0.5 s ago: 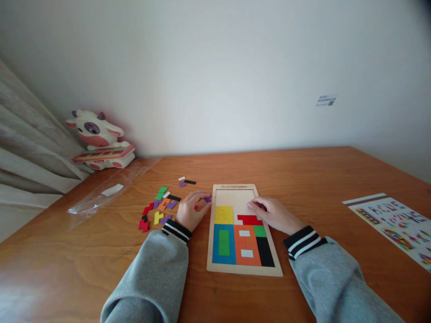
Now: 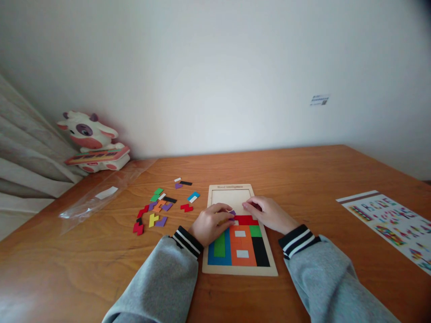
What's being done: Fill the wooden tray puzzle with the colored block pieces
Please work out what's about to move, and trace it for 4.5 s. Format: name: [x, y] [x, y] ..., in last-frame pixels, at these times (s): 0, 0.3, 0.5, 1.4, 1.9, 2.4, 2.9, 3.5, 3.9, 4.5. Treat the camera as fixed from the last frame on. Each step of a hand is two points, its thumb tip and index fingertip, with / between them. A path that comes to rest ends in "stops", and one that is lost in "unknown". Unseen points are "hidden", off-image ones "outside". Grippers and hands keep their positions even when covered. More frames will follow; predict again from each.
small purple L-shaped block: [232, 213] [228, 217] [231, 218] [235, 221] [231, 225] [228, 229] stops
red Z-shaped block: [187, 208] [187, 208] [187, 208] [187, 208] [187, 208] [187, 208] [190, 208] [210, 211] [229, 213] [248, 210]
left hand: [234, 222]/[236, 219] [232, 219]/[232, 215] [234, 223]/[236, 219] [232, 229]/[237, 225] [235, 234]/[239, 225] [222, 218]/[225, 215] [193, 207]/[190, 209] [191, 205]/[195, 197] [224, 214]/[224, 209] [229, 224]/[232, 220]
right hand: [243, 203]/[247, 212] [243, 203]/[246, 211] [243, 204]/[246, 211] [241, 210]/[245, 214] [240, 210]/[246, 216] [240, 210]/[243, 218] [239, 208]/[243, 217] [240, 207]/[243, 215] [231, 215]/[230, 214] [245, 202]/[241, 202]

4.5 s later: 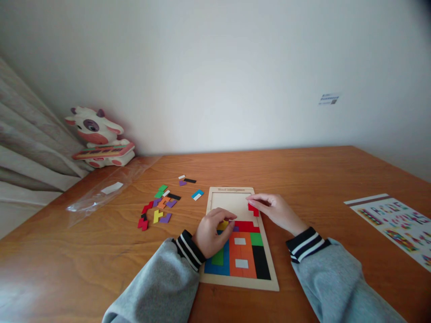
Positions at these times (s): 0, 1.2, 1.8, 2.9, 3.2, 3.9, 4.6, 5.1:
red Z-shaped block: [253, 209] [251, 217] stops
red Z-shaped block: [147, 207] [147, 207] [147, 207] [198, 205] [214, 204] [240, 207] [236, 210] [236, 212]
left hand: [233, 223]/[237, 219] [235, 231]/[241, 230] [168, 203]/[168, 195] [171, 195]/[172, 190] [211, 206]/[212, 202] [235, 207]/[233, 208] [228, 208]/[230, 205] [230, 212]/[231, 208]
right hand: [249, 201]/[245, 201] [248, 216]/[249, 210] [249, 205]/[249, 209] [250, 203]/[249, 205] [249, 203]/[248, 205] [246, 205]/[243, 207] [243, 207]/[242, 211] [241, 207]/[241, 211]

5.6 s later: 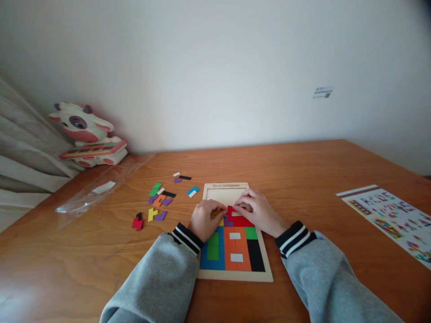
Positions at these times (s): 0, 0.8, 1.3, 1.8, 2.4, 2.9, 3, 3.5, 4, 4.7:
red Z-shaped block: [232, 211] [232, 212] [232, 212] [233, 210] [232, 201] [244, 204] stops
left hand: [226, 211]/[227, 211] [230, 219]/[230, 218] [229, 219]/[231, 218] [229, 220]/[232, 215] [227, 217]/[231, 211] [226, 218]/[231, 214] [226, 218]/[231, 214] [218, 212]/[226, 204] unknown
right hand: [235, 207]/[236, 207] [240, 196]/[235, 208] [240, 197]/[235, 207] [237, 200]/[237, 208] [230, 201]/[229, 199] [244, 200]/[248, 202] [243, 201]/[248, 203] [248, 189]/[248, 202] [247, 191]/[250, 201] [247, 192]/[254, 203]

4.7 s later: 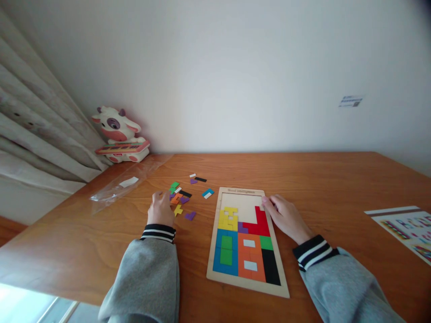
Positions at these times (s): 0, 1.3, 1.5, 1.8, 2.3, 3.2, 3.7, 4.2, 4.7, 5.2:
red Z-shaped block: hidden [253, 202] [265, 199] [266, 200] [270, 198] [258, 203] stops
small purple L-shaped block: [191, 215] [191, 215] [191, 215] [191, 215] [191, 215] [191, 215] [191, 215] [191, 215] [200, 214] [204, 209]
left hand: [171, 201]/[172, 193] [241, 211]/[242, 207] [241, 215]/[245, 214] [242, 218]/[246, 217] [241, 219]/[247, 218] [241, 221]/[246, 221] [240, 222]/[246, 222] [231, 207]/[234, 207] [199, 214]/[199, 211] [201, 212]/[205, 208]
right hand: [264, 199]/[270, 211] [258, 199]/[257, 201] [268, 193]/[267, 192] [266, 194]/[267, 188] [269, 193]/[277, 200] [259, 201]/[258, 202] stops

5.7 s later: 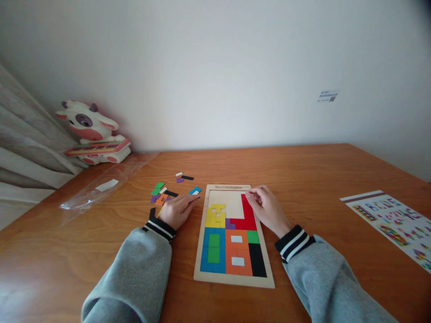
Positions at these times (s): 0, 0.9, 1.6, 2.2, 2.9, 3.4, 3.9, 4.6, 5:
small purple L-shaped block: [210, 201] [252, 186] [245, 193] stops
left hand: [195, 202]/[201, 198] [225, 222]/[225, 207] [223, 220]/[225, 214] [222, 218]/[224, 214] [222, 220]/[227, 216] [229, 235]/[235, 226] [218, 215]/[222, 207] [195, 196]/[194, 190] [195, 197]/[195, 193]
right hand: [247, 194]/[247, 195] [251, 188]/[252, 187] [247, 196]/[241, 189] [251, 199]/[241, 189] [243, 201]/[243, 189] [240, 203]/[241, 191] [242, 200]/[243, 191] [247, 195]/[246, 190] [247, 194]/[246, 190]

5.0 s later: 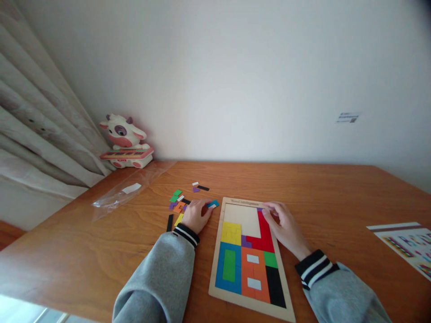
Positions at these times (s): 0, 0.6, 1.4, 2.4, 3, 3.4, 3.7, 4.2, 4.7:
orange block: [179, 207] [179, 207] [179, 207] [179, 211] [180, 213] [225, 214] [248, 219] [248, 223] [246, 218]
left hand: [211, 207]/[212, 203] [177, 222]/[181, 209] [171, 230]/[172, 214] [179, 217]/[185, 209] [183, 217]/[181, 205] [225, 211]/[224, 207] [249, 214]/[246, 212] [248, 217]/[249, 217] [244, 215]/[242, 205]
right hand: [265, 209]/[263, 205] [264, 210]/[262, 206] [264, 211]/[262, 207] [265, 210]/[264, 206] [264, 212]/[262, 206] [263, 214]/[259, 207] [257, 220]/[251, 211] [252, 217]/[250, 216] [254, 217]/[251, 216]

